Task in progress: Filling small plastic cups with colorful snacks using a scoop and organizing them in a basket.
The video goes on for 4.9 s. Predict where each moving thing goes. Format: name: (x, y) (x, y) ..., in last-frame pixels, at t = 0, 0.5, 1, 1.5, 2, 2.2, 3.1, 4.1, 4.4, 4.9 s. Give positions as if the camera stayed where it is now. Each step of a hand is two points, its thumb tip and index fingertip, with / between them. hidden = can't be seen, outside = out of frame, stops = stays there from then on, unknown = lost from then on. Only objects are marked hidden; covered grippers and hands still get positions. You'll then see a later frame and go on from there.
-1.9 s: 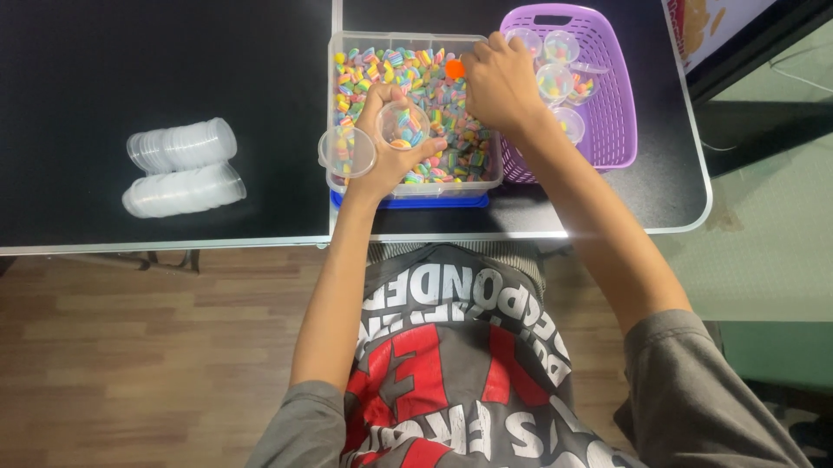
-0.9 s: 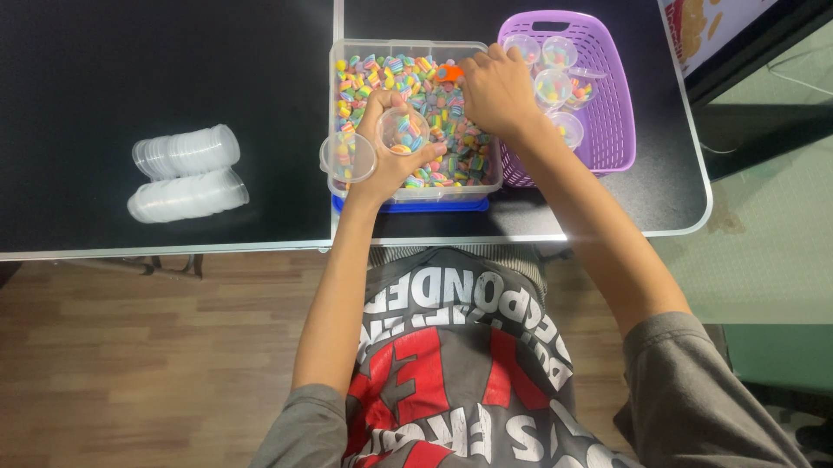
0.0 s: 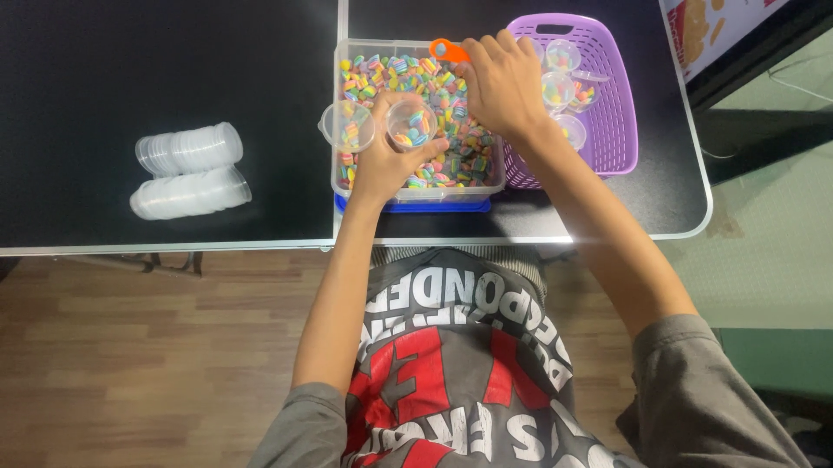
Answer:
orange plastic scoop: (456, 53) (450, 65) (443, 114) (433, 115) (427, 113) (424, 120) (429, 117) (479, 78) (469, 78) (460, 91)
right hand: (464, 62)/(466, 52) (465, 77)/(462, 64) (453, 128)/(451, 106) (451, 124)/(442, 109) (466, 100)/(436, 111) (461, 110)/(436, 115) (462, 107)/(436, 113) (498, 86)/(496, 65) (487, 86)/(488, 80) (479, 88)/(461, 70)

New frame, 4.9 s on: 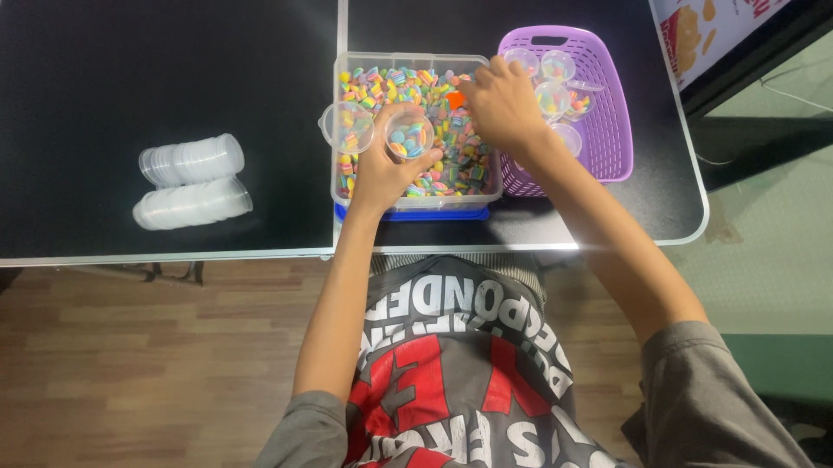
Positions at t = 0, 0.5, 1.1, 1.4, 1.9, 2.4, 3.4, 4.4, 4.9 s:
orange plastic scoop: (458, 99) (458, 97) (460, 87) (460, 84) (451, 75) (435, 111) (411, 132) (403, 120) (406, 141)
right hand: (477, 96)/(458, 79) (459, 99)/(470, 89) (471, 88)/(482, 94) (469, 86)/(479, 90) (457, 81)/(461, 64) (438, 113)/(458, 110) (413, 137)/(444, 147) (452, 112)/(443, 139) (443, 123)/(436, 142)

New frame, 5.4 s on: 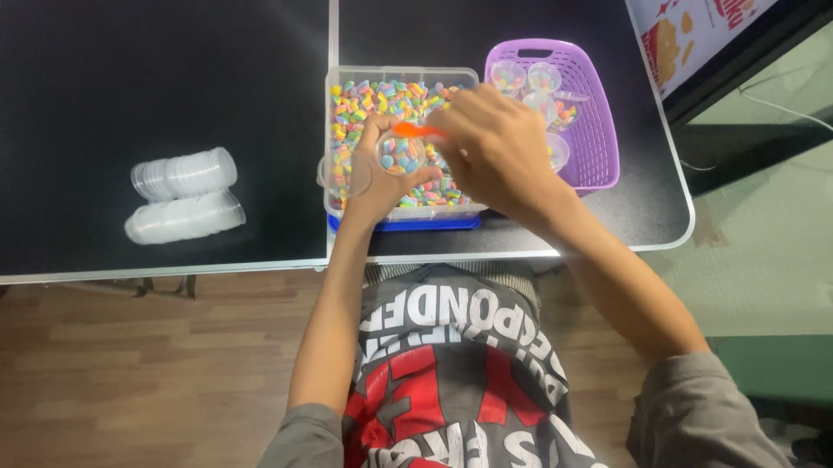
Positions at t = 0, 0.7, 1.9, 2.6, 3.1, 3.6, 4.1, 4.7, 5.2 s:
orange plastic scoop: (422, 130) (472, 192) (474, 192) (469, 186) stops
right hand: (436, 121)/(439, 137) (471, 201)/(468, 189) (478, 207)/(476, 195) (484, 205)/(513, 181) (409, 179)/(421, 121) (331, 161)/(298, 100) (412, 156)/(398, 134) (440, 176)/(401, 139) (421, 164)/(420, 152)

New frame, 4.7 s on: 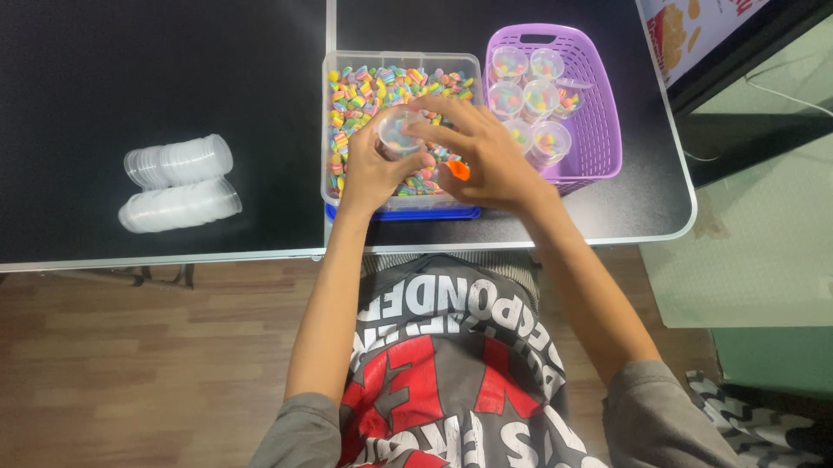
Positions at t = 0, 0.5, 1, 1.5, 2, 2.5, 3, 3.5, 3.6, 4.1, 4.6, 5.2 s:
small clear cup with hinged lid: (401, 134) (407, 135) (426, 127) (433, 135) (439, 142) (441, 140) (442, 139) (455, 135) (456, 133) (463, 136) (468, 148) (457, 150)
left hand: (441, 164)/(416, 114) (444, 169)/(415, 102) (431, 140)/(414, 105) (432, 146)/(417, 117) (456, 157)/(439, 124) (453, 157)/(438, 117) (429, 154)/(427, 108) (447, 161)/(436, 108) (457, 150)/(437, 106) (460, 158)/(458, 122) (453, 175)/(445, 126) (444, 176)/(435, 135)
right hand: (440, 167)/(400, 128) (421, 154)/(420, 142) (435, 137)/(430, 115) (440, 148)/(437, 117) (444, 153)/(440, 122) (443, 152)/(445, 122) (448, 149)/(461, 117) (460, 151)/(467, 116) (463, 147)/(470, 116) (466, 147)/(474, 116) (472, 146)/(490, 127) (459, 156)/(478, 137)

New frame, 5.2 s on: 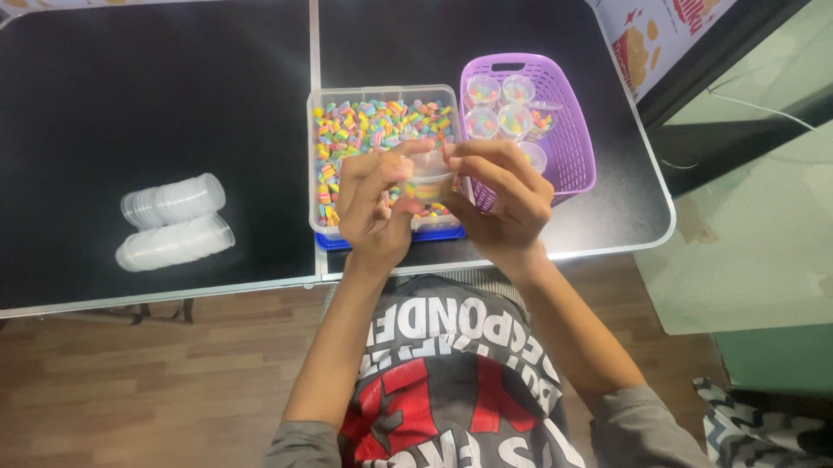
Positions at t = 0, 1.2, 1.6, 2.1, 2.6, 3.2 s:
small clear cup with hinged lid: (427, 178) (561, 90) (549, 109) stops
left hand: (418, 202)/(408, 165) (427, 180)/(417, 157) (425, 181)/(418, 161) (424, 182)/(417, 164) (420, 175)/(413, 162) (378, 165)/(375, 159)
right hand: (431, 183)/(447, 164) (553, 97)/(571, 87) (538, 125)/(557, 113) (548, 134)/(554, 109) (533, 136)/(550, 127) (511, 225)/(508, 221)

